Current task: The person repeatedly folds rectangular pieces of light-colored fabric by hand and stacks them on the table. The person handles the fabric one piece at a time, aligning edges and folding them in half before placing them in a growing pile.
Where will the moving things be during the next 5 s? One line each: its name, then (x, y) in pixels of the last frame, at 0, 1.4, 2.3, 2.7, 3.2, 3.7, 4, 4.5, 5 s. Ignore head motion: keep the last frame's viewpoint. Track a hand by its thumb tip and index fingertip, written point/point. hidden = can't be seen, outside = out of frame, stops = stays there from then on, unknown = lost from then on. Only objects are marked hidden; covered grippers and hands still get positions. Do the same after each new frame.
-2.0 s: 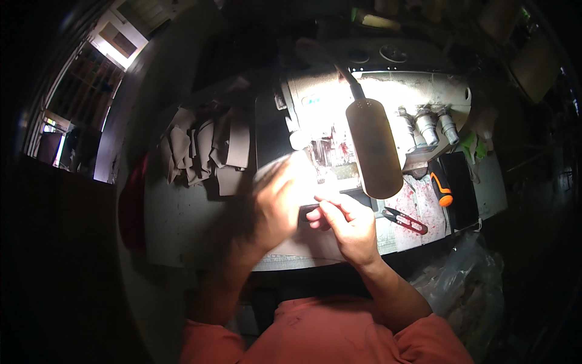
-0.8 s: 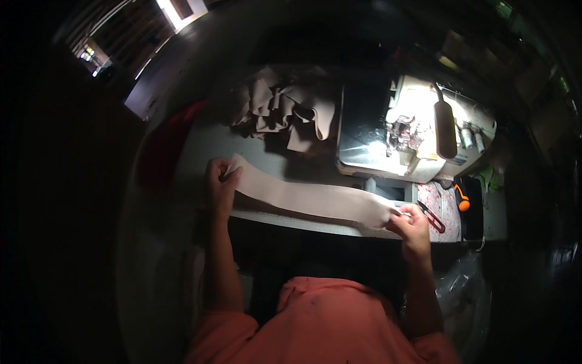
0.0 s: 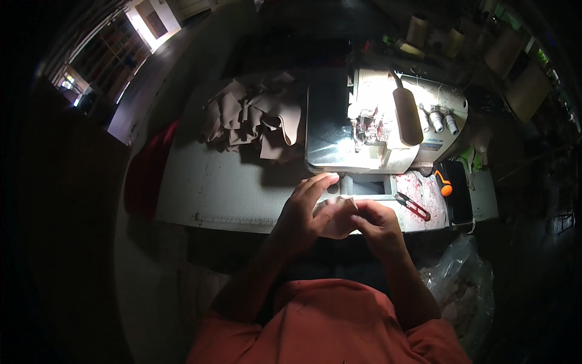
beige fabric strip: (335, 219) (344, 173) (341, 159) (311, 140) (292, 132) (272, 127) stops
left hand: (332, 199)/(331, 177) (345, 169)/(349, 160) (338, 168)/(344, 158) (324, 112)/(326, 99) (296, 118)/(300, 106) (249, 182)/(238, 154) (176, 310)/(173, 307) (224, 283)/(212, 271) (218, 278)/(211, 266)
right hand: (350, 218)/(345, 208) (353, 188)/(348, 188) (355, 179)/(349, 170) (375, 201)/(371, 192) (377, 205)/(372, 201) (387, 197)/(382, 192) (381, 188)/(376, 185) (345, 228)/(340, 225) (346, 240)/(343, 236)

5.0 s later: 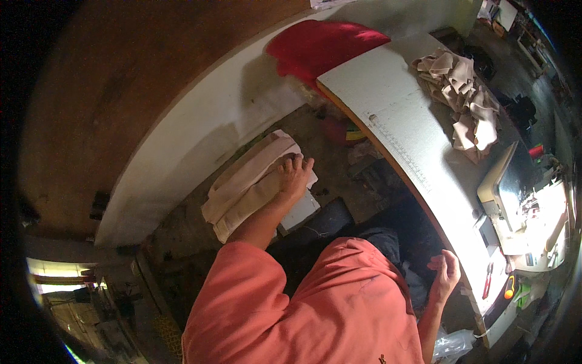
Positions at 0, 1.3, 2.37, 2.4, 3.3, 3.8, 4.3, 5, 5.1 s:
stack of beige fabric strips: (259, 197) (439, 228) (446, 212) (439, 207) (404, 158) (359, 159) (427, 105) (475, 199) (458, 192)
left hand: (303, 174)/(309, 159) (419, 230)/(419, 170) (377, 215)/(338, 144) (378, 211)/(335, 137) (385, 212)/(355, 147) (326, 193)/(338, 144) (353, 211)/(368, 180) (405, 136)/(421, 129) (402, 136)/(408, 130)
right hand: (444, 257)/(443, 251) (402, 220)/(443, 131) (422, 131)/(390, 63) (412, 138)/(380, 70) (440, 129)/(417, 60) (514, 120)/(474, 37) unknown

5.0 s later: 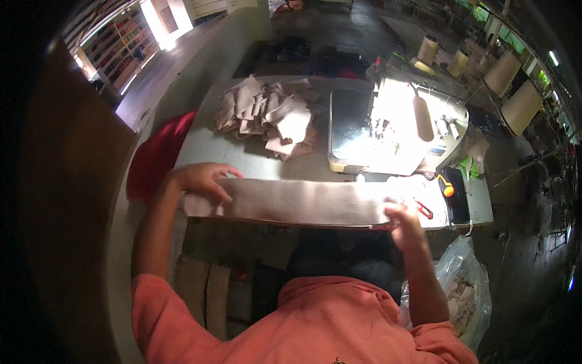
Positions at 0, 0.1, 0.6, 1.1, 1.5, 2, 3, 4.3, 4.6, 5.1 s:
beige fabric strip: hidden hidden hidden hidden (296, 203) (301, 198) (345, 214) (353, 165) (344, 153) (312, 116)
left hand: (227, 205)/(241, 181) (234, 200)/(240, 185) (327, 216)/(322, 215) (360, 212)/(357, 210) (351, 209)/(348, 205) (209, 188)/(220, 172) (359, 194)/(353, 194) (360, 149)/(363, 145) (354, 158)/(358, 150) (330, 104)/(329, 100)
right hand: (389, 209)/(387, 196) (373, 209)/(374, 198) (387, 211)/(386, 202) (393, 217)/(389, 212) (372, 209)/(374, 218) (388, 193)/(383, 192) (367, 211)/(360, 205) (368, 171)/(364, 165) (369, 173)/(363, 166) (401, 202)/(396, 197)

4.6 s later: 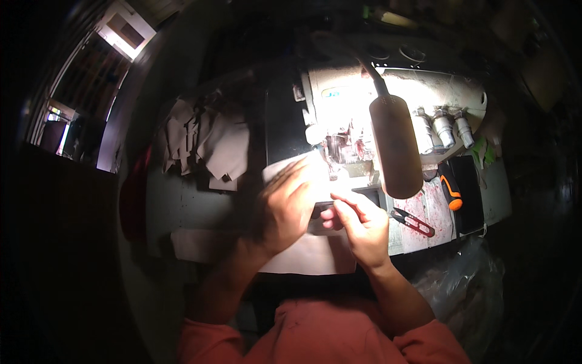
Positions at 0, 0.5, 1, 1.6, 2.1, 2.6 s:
beige fabric strip: (307, 173) (263, 124) (232, 149) stops
beige fabric strip: hidden hidden (261, 249) (264, 248) (310, 248) (317, 258)
left hand: (313, 191)/(318, 178) (273, 109)/(274, 102) (338, 250)/(334, 251) (320, 277)/(322, 265) (299, 262)/(275, 234) (323, 249)/(324, 239)
right hand: (339, 206)/(332, 194) (392, 232)/(385, 223) (376, 248)/(370, 242) (346, 246)/(349, 247) (332, 243)/(325, 248) (333, 267)/(326, 260)

